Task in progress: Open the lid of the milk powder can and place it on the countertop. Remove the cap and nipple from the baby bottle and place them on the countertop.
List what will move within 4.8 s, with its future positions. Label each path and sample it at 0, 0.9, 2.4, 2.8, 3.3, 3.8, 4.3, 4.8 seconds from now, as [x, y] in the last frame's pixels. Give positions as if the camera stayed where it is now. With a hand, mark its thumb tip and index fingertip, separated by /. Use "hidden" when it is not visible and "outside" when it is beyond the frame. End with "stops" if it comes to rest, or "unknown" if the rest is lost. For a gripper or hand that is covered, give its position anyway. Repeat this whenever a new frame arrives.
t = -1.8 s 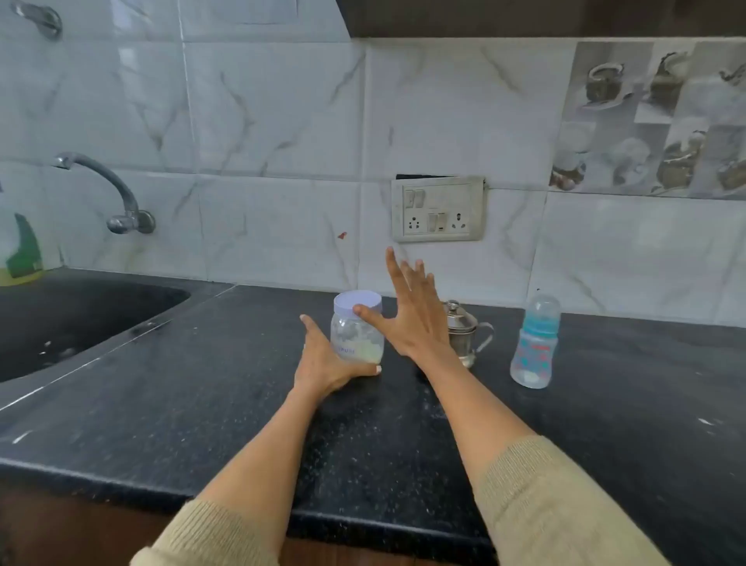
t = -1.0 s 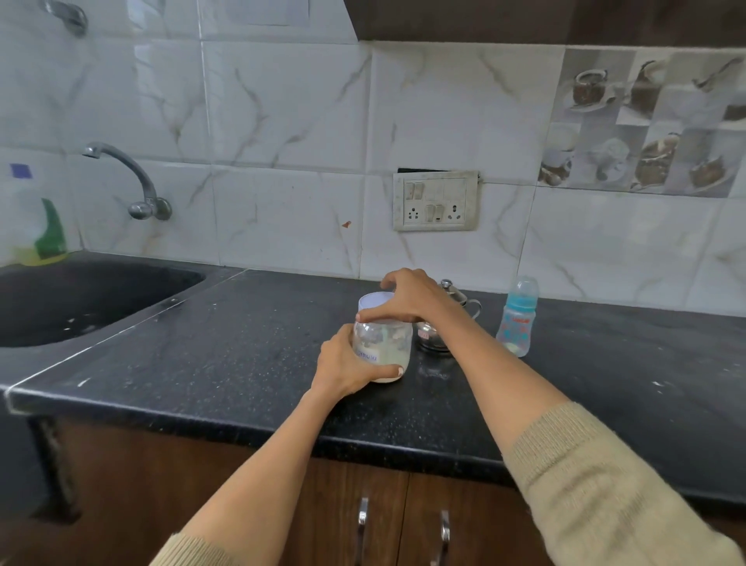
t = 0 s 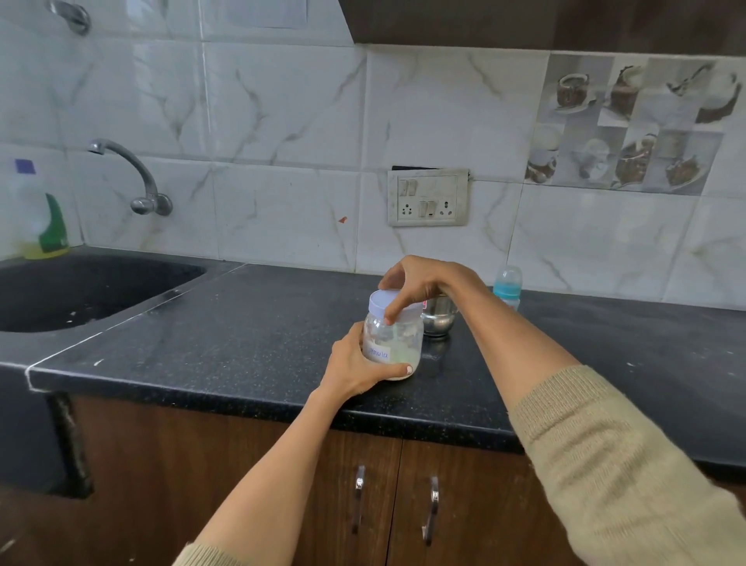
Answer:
clear milk powder jar: [393, 341] [392, 338] [369, 327] stops
lavender jar lid: [390, 302] [397, 293] [445, 365] [462, 364] stops
printed baby bottle: [509, 303] [509, 303] [509, 303] [509, 303] [501, 313] [490, 329] [441, 382] [438, 386]
clear bottle cap: [509, 278] [509, 278] [509, 278] [509, 278] [509, 278] [497, 282] [440, 312] [434, 318]
bottle nipple with teal ring: [507, 289] [507, 289] [507, 289] [507, 289] [507, 289] [492, 296] [437, 331] [431, 337]
left hand: [409, 366]/[377, 326] [406, 367]/[376, 325] [396, 358]/[331, 315] [484, 368]/[417, 287] [519, 377]/[473, 305] [480, 358]/[434, 312] [455, 371]/[429, 326] [450, 345]/[429, 327]
right hand: [382, 324]/[382, 294] [413, 315]/[376, 284] [434, 381]/[459, 357] [498, 325]/[529, 319] [484, 310]/[504, 305] [468, 320]/[492, 310] [419, 361]/[432, 340] [424, 305]/[430, 311]

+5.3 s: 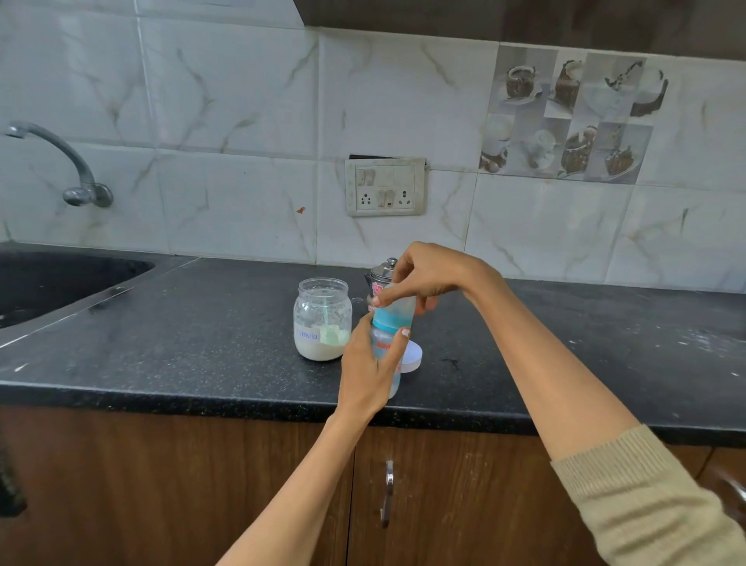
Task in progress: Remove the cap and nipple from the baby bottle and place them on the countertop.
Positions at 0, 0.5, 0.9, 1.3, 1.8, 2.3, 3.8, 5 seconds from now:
printed baby bottle: [387, 359] [391, 354] [395, 352] [397, 348] [398, 345] stops
clear bottle cap: [396, 302] [399, 297] [399, 299] [399, 293] [401, 294] [399, 290] [437, 253] [467, 321]
bottle nipple with teal ring: [392, 319] [395, 314] [396, 315] [398, 311] [398, 311] [397, 308] stops
left hand: [404, 327]/[392, 314] [409, 324]/[398, 312] [409, 324]/[404, 309] [410, 321]/[406, 304] [411, 317]/[403, 297] [409, 315]/[405, 296] [409, 316]/[406, 299] [410, 319]/[403, 302]
right hand: [372, 301]/[395, 300] [392, 307]/[379, 292] [372, 305]/[399, 302] [398, 309]/[388, 296] [384, 307]/[398, 299] [385, 309]/[377, 293] [438, 266]/[416, 244] [376, 282]/[384, 271]

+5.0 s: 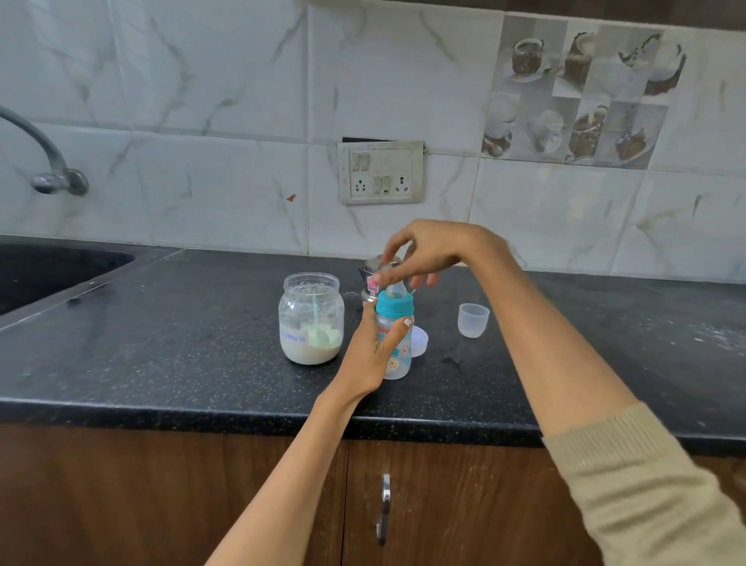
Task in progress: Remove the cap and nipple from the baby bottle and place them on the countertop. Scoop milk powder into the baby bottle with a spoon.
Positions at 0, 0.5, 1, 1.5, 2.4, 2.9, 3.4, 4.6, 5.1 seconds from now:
bottle nipple with teal ring: [395, 302] [394, 302] [412, 267] [503, 326] [481, 354] stops
mint green measuring spoon: [316, 319] [316, 319] [316, 319] [316, 319] [316, 319] [316, 319] [317, 316] [325, 288] [365, 265]
left hand: [408, 319]/[400, 300] [408, 318]/[399, 299] [408, 319]/[399, 300] [408, 318]/[397, 301] [409, 330]/[371, 283] [357, 343]/[245, 294] [338, 343]/[294, 309] [344, 343]/[282, 308] [410, 340]/[337, 282]
right hand: [369, 278]/[380, 265] [384, 293]/[384, 285] [424, 264]/[401, 252] [494, 340]/[494, 307] [492, 311]/[500, 267] [312, 266]/[327, 267] [308, 291]/[326, 279] [349, 273]/[349, 286] [392, 255]/[389, 266]

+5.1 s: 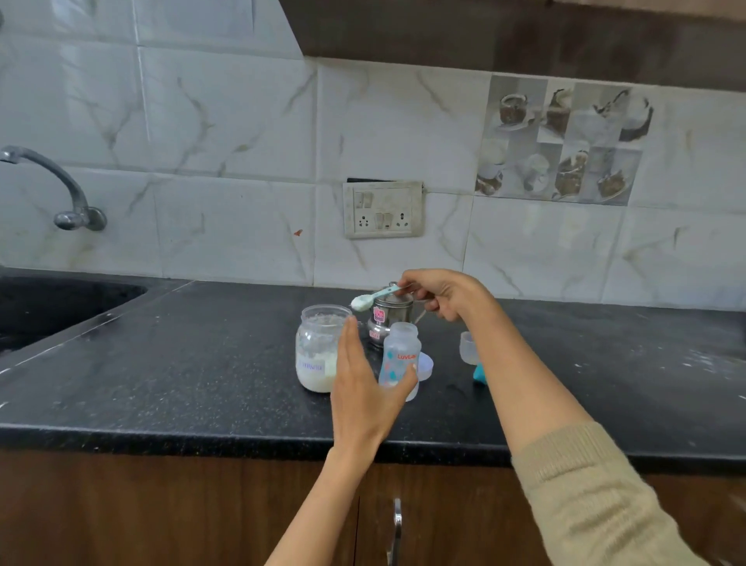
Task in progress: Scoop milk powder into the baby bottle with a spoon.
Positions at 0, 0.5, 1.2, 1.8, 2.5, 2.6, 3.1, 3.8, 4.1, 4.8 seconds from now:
mint green measuring spoon: [375, 296] [422, 315] [415, 327] [414, 327] [419, 319] [418, 319] [419, 322] [379, 279] [335, 309] [334, 351]
left hand: [418, 365]/[351, 312] [420, 367]/[391, 336] [415, 368]/[389, 333] [415, 367]/[387, 332] [416, 369]/[390, 334] [416, 369]/[392, 335] [415, 369]/[393, 336] [406, 365]/[364, 334] [351, 370]/[270, 351] [345, 368]/[281, 354]
right hand: [399, 287]/[397, 297] [445, 302]/[443, 315] [431, 326]/[426, 318] [452, 337]/[432, 323] [440, 316]/[442, 334] [440, 318]/[436, 333] [446, 327]/[437, 336] [404, 281]/[397, 290] [348, 299]/[351, 308] [341, 298]/[354, 302]

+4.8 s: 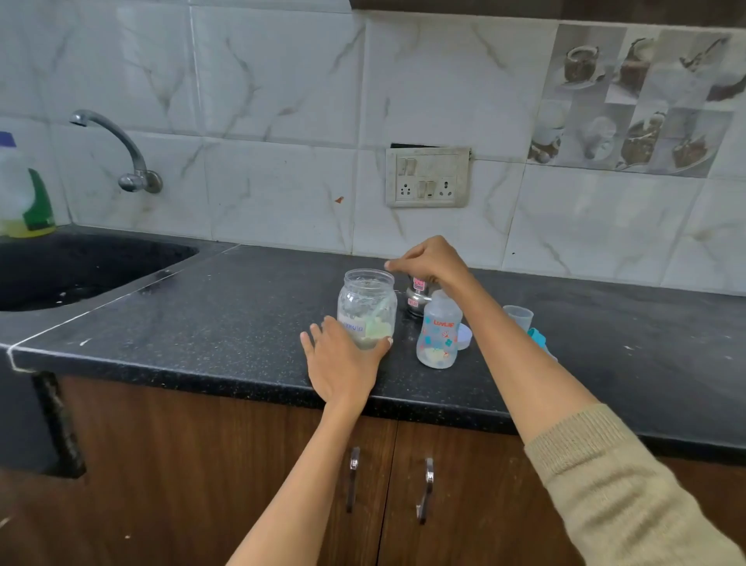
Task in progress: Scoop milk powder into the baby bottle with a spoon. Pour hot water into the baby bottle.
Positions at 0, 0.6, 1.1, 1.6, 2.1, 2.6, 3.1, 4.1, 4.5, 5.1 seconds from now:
small steel kettle: [424, 292] [424, 292] [424, 292] [424, 292] [435, 282] [496, 263] [513, 301] [506, 297] stops
left hand: [385, 332]/[324, 314] [474, 338]/[408, 294] [454, 346]/[432, 310] [454, 343]/[438, 305] [453, 343]/[430, 306] [454, 351]/[430, 317] [452, 346]/[417, 310] stops
right hand: [384, 263]/[397, 268] [497, 280]/[505, 283] [470, 264]/[469, 271] [457, 272]/[452, 270] [462, 276]/[457, 269] [537, 238]/[527, 235] [550, 270]/[539, 263] [523, 254]/[515, 253] stops

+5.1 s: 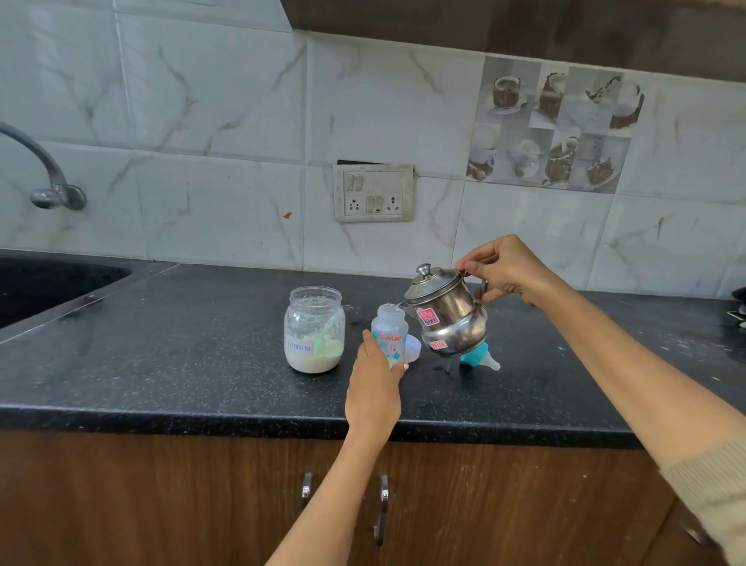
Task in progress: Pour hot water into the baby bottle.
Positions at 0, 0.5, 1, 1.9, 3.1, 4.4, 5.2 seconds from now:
right hand: [462, 267]/[456, 267] [463, 265]/[455, 266] [460, 263]/[451, 263] [460, 264]/[450, 263] [459, 262]/[449, 262] [456, 260]/[446, 259] [452, 256]/[442, 257]

